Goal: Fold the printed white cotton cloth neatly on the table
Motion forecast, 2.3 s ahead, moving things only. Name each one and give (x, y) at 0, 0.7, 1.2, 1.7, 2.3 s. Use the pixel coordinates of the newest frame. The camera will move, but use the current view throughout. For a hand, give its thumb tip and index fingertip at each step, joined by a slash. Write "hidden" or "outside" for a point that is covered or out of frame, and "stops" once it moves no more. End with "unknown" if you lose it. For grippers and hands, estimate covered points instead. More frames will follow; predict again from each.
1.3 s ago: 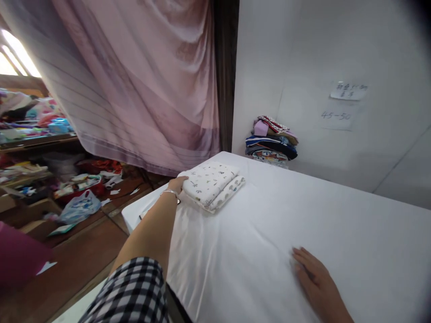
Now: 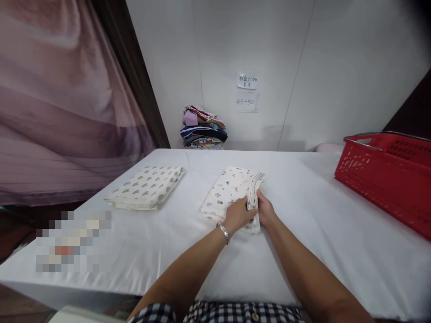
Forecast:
white cloth with small plant and animal prints: (234, 194) (256, 207) (252, 219) stops
left hand: (257, 210)/(250, 208) (187, 193)/(192, 196) (198, 212)/(194, 210) (199, 204)/(198, 207) (201, 211)/(196, 216)
right hand: (259, 193)/(246, 195) (297, 182)/(286, 185) (299, 209)/(303, 207) (307, 202)/(306, 201) (306, 214)/(305, 217)

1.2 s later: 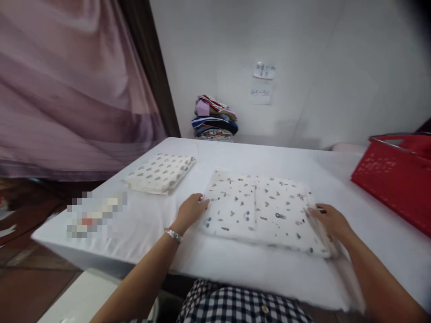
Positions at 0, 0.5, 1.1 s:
right hand: (310, 208)/(315, 207) (322, 202)/(320, 200) (319, 213)/(317, 216)

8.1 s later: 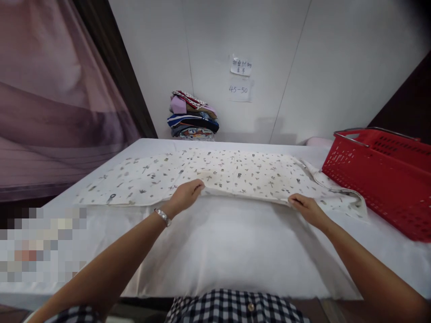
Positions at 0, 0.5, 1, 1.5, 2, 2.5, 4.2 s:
white cloth with small plant and animal prints: (222, 176) (225, 203) (223, 199) (220, 196) (227, 198) (228, 212) (249, 67)
left hand: (202, 188)/(202, 192) (204, 209)/(203, 213) (207, 210)/(212, 204) (208, 210)/(213, 204) (210, 211)/(217, 203) (114, 205)/(126, 195) (160, 56)/(148, 49)
right hand: (291, 201)/(290, 206) (283, 212)/(281, 216) (255, 162)/(252, 161) (255, 159)/(253, 161) (278, 276)/(271, 274) (347, 250)/(341, 249) (357, 86)/(357, 80)

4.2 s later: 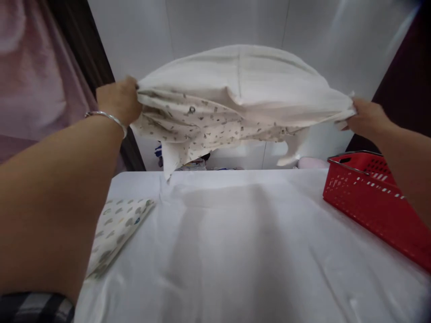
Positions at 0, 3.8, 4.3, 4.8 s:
white cloth with small plant and animal prints: (236, 103) hidden hidden (224, 200)

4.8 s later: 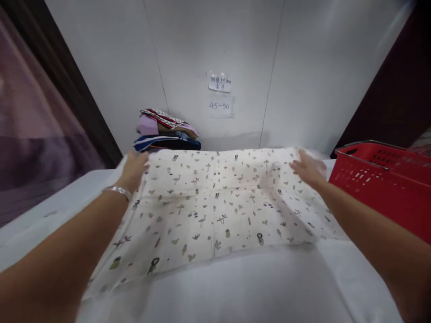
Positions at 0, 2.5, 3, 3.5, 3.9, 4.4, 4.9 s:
white cloth with small plant and animal prints: (219, 205) (190, 298) (194, 261) (179, 302) (180, 289) (172, 307) (174, 306)
left hand: (144, 151)/(146, 152) (253, 276)/(254, 259) unknown
right hand: (294, 160)/(301, 151) outside/(272, 311) (340, 232)/(342, 229) (319, 306)/(309, 303) (274, 293)/(269, 279) (254, 266)/(268, 277) outside

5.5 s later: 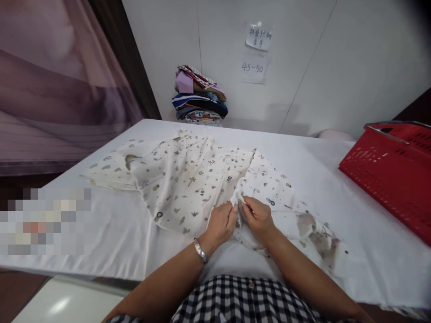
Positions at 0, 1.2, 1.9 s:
right hand: (244, 206)/(237, 201) (239, 216)/(234, 198) (234, 220)/(233, 197)

